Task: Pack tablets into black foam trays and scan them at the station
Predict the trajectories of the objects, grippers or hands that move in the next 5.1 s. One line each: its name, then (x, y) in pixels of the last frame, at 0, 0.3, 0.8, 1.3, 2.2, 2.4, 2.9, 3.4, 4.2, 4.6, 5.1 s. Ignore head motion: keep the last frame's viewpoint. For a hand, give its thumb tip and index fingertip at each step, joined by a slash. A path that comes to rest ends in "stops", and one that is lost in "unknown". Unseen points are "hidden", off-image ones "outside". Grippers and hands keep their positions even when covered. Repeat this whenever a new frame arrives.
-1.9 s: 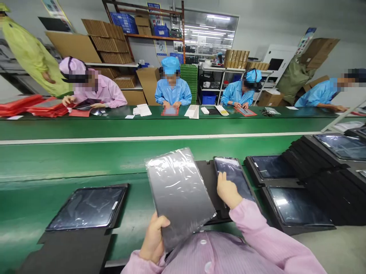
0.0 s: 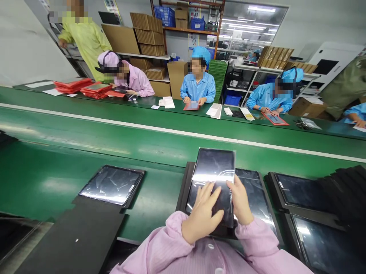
gray tablet with protective film: (254, 199) (254, 199) (272, 207) (327, 255) (343, 253) stops
gray tablet with protective film: (213, 186) (203, 191) (202, 192) (288, 187) (311, 194) stops
black foam tray: (220, 232) (220, 232) (230, 201) (303, 217) (323, 219) stops
black foam tray: hidden hidden hidden (232, 185) (228, 199) (224, 200) (224, 196) stops
left hand: (219, 212)/(220, 188) (199, 206)/(200, 191) (192, 188)/(184, 182) (279, 173)/(271, 168) (186, 189)/(180, 179) (183, 205)/(177, 192) (185, 208)/(176, 192) (187, 192)/(187, 186) (194, 180)/(185, 168) (220, 207)/(223, 197) (232, 213)/(232, 203)
right hand: (224, 180)/(223, 171) (226, 189)/(225, 181) (264, 204)/(259, 204) outside (261, 198)/(256, 190) (224, 177)/(219, 174) (207, 184)/(205, 188) (218, 211)/(207, 209) (209, 191)/(205, 189) (251, 182)/(244, 178) (248, 177)/(245, 180)

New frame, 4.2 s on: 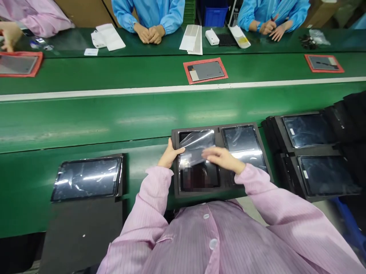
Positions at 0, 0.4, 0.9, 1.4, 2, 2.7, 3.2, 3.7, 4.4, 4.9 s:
gray tablet with protective film: (198, 159) (198, 159) (198, 159) (198, 159) (198, 159) (198, 159) (184, 155) (194, 136) (214, 179) (199, 130)
gray tablet with protective film: (245, 149) (245, 149) (245, 149) (245, 149) (245, 149) (247, 159) (207, 156) (200, 171) (212, 170) (199, 155)
left hand: (185, 148)/(172, 136) (219, 168)/(221, 158) (231, 168)/(230, 159) (226, 159)/(218, 148) (215, 156)/(223, 146) (213, 168)/(224, 161) (187, 170)/(182, 156) (180, 158)/(177, 153) (192, 197)/(198, 170) (182, 152)/(183, 154)
right hand: (205, 158)/(201, 155) (248, 135)/(240, 132) (245, 130)/(241, 134) (263, 161)/(253, 163) (251, 129)/(247, 135) (260, 146)/(255, 143) (211, 147)/(218, 146) (210, 165)/(212, 155) (223, 174)/(225, 161) (214, 165)/(212, 156)

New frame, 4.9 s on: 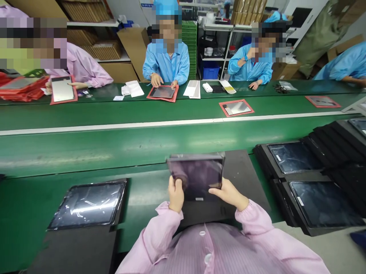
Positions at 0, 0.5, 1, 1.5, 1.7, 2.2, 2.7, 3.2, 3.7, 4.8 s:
gray tablet with protective film: (196, 156) (200, 198) (196, 201) (196, 199) (196, 198) (196, 198) (197, 199) (201, 200) (204, 195) (242, 196)
gray tablet with protective film: (196, 179) (205, 198) (201, 200) (201, 198) (200, 197) (200, 198) (201, 199) (207, 200) (209, 195) hidden
left hand: (180, 176)/(181, 178) (197, 163)/(196, 152) (194, 160)/(195, 154) (194, 161)/(195, 154) (194, 161)/(195, 154) (196, 167)/(196, 153) unknown
right hand: (209, 189)/(207, 180) (203, 177)/(200, 174) (197, 161)/(195, 154) (197, 161)/(195, 155) (196, 162)/(194, 155) (197, 167)/(194, 153) (204, 193)/(200, 174) (206, 166)/(197, 152) unknown

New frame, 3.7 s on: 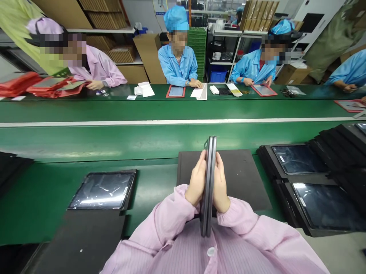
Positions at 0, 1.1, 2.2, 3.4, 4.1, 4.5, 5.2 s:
black foam tray: (229, 181) (229, 181) (229, 181) (229, 181) (229, 181) (229, 181) (219, 182)
gray tablet with protective film: (206, 186) (241, 187) (237, 195) (264, 186) (264, 186) (264, 186) (240, 179)
gray tablet with protective film: (212, 186) hidden hidden (218, 185) (236, 176) (239, 161) (196, 181)
left hand: (203, 163)/(205, 154) (236, 204)/(227, 189) (224, 196)/(218, 192) (212, 204)/(209, 194) (233, 196)/(229, 190) (242, 196)/(235, 173) (187, 174)/(176, 174)

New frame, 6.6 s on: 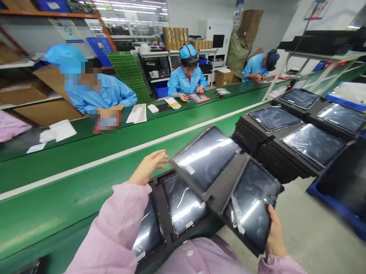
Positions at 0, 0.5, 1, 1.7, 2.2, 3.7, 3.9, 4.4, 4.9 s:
black foam tray: (226, 186) (242, 164) stops
gray tablet with protective film: (253, 204) (261, 184) stops
gray tablet with protective film: (207, 158) (231, 148) stops
left hand: (168, 154)/(167, 154) (116, 222)/(117, 216) (121, 238)/(119, 234) (126, 242)/(116, 233) (128, 220)/(112, 208) (176, 216)/(174, 206) (176, 219)/(177, 217) (167, 210)/(172, 192) (168, 199)/(167, 199)
right hand: (262, 202)/(259, 208) (266, 188)/(274, 194) (157, 192)/(156, 192) (142, 227)/(145, 233) (163, 235)/(153, 244) (191, 206)/(193, 207) (202, 202)/(196, 206) (192, 194)/(193, 198) (210, 219)/(200, 215)

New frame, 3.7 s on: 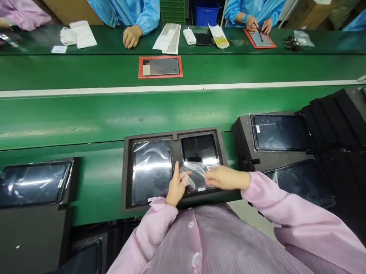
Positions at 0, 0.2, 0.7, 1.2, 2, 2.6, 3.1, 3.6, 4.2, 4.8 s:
gray tablet with protective film: (152, 170) (152, 170) (152, 170) (152, 170) (138, 178) (128, 156) (112, 205) (147, 184) (138, 184) (129, 182)
gray tablet with protective film: (201, 162) (201, 162) (201, 162) (204, 165) (155, 172) (128, 185) (107, 199) (146, 178) (144, 183) (133, 182)
left hand: (187, 176)/(187, 166) (187, 179)/(187, 177) (179, 167)/(187, 152) (183, 158)/(182, 158) (143, 166)/(142, 158) (116, 169)/(115, 163) (93, 212)/(107, 192) (122, 177)/(130, 173) (146, 146)/(148, 132) (140, 144)/(142, 136)
right hand: (207, 177)/(209, 179) (220, 178)/(212, 179) (209, 164)/(209, 168) (220, 194)/(211, 186) (168, 164)/(174, 163) (145, 182)/(155, 170) (131, 209)/(141, 191) (158, 184)/(162, 177) (143, 158)/(150, 154) (138, 143)/(143, 136)

